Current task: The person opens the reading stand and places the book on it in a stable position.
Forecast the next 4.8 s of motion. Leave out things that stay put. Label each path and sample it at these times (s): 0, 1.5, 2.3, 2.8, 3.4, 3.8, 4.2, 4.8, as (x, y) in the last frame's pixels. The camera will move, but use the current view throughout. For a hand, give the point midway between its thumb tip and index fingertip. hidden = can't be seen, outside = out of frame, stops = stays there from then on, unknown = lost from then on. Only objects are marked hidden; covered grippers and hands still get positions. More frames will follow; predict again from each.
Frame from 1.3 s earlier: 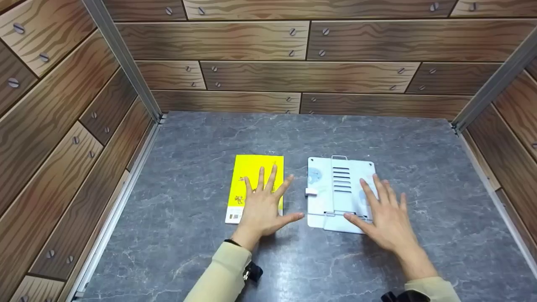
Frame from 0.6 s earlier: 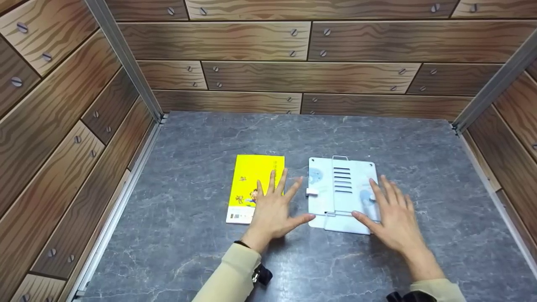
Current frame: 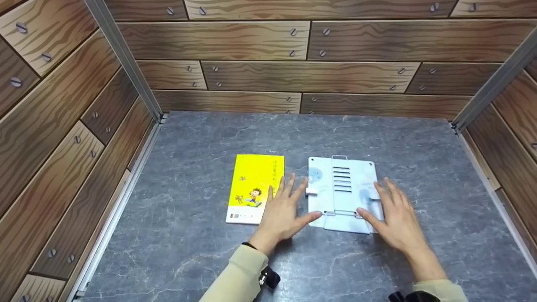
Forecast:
left hand: (320, 197) (331, 204) (330, 209) (331, 210) (330, 214) stops
right hand: (371, 199) (373, 205) (371, 213) (371, 217) stops

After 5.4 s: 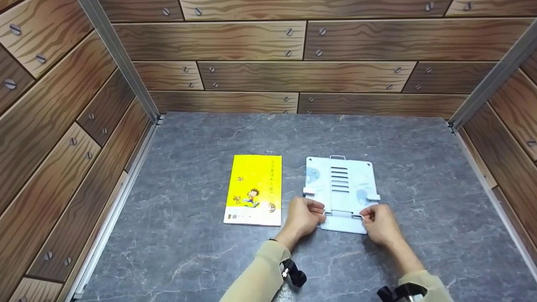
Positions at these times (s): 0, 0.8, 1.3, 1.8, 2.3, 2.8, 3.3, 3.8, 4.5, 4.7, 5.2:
left hand: (330, 216) (331, 216) (331, 217) (332, 218) (331, 218) (332, 217) (327, 205) (324, 194) (315, 179) stops
right hand: (369, 220) (370, 220) (371, 221) (372, 221) (371, 222) (370, 220) (374, 215) (378, 204) (384, 189) stops

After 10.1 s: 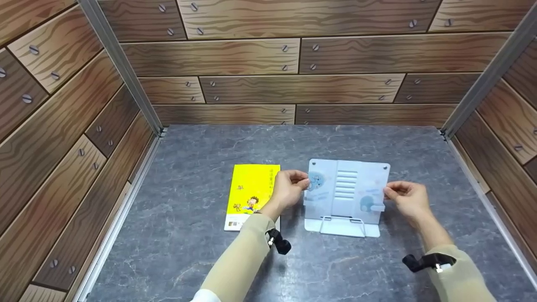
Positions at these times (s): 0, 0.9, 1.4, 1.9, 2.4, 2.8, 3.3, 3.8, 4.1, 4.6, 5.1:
left hand: (316, 183) (316, 187) (316, 188) (316, 189) (316, 189) (316, 189) (317, 188) (323, 178) (331, 171) (324, 180) (323, 179)
right hand: (388, 191) (390, 196) (391, 197) (391, 198) stops

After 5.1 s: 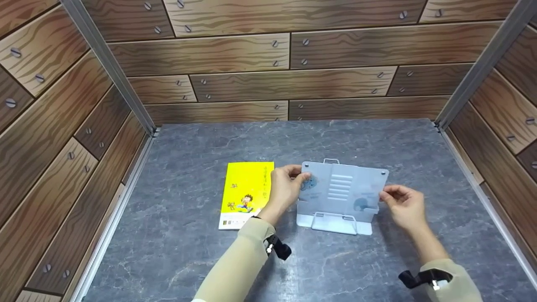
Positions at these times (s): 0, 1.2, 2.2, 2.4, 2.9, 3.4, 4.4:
left hand: (316, 175) (315, 171) (338, 167) (353, 173) (379, 181) (382, 181) (381, 187)
right hand: (385, 196) (383, 202) (383, 203) (383, 203) (383, 203) (383, 203) (384, 208)

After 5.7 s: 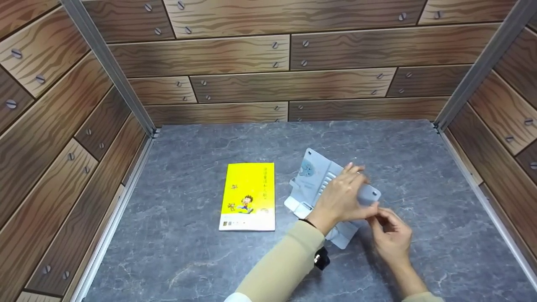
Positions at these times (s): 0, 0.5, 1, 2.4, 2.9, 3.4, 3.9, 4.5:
light blue folding reading stand: (330, 195) (325, 195) (325, 195) (321, 196) (320, 197) stops
left hand: (378, 196) (373, 200) (373, 199) (361, 206) (362, 204) (358, 206) stops
right hand: (374, 216) (369, 220) (369, 220) (371, 210) (374, 206) (374, 205) (372, 196) (370, 192)

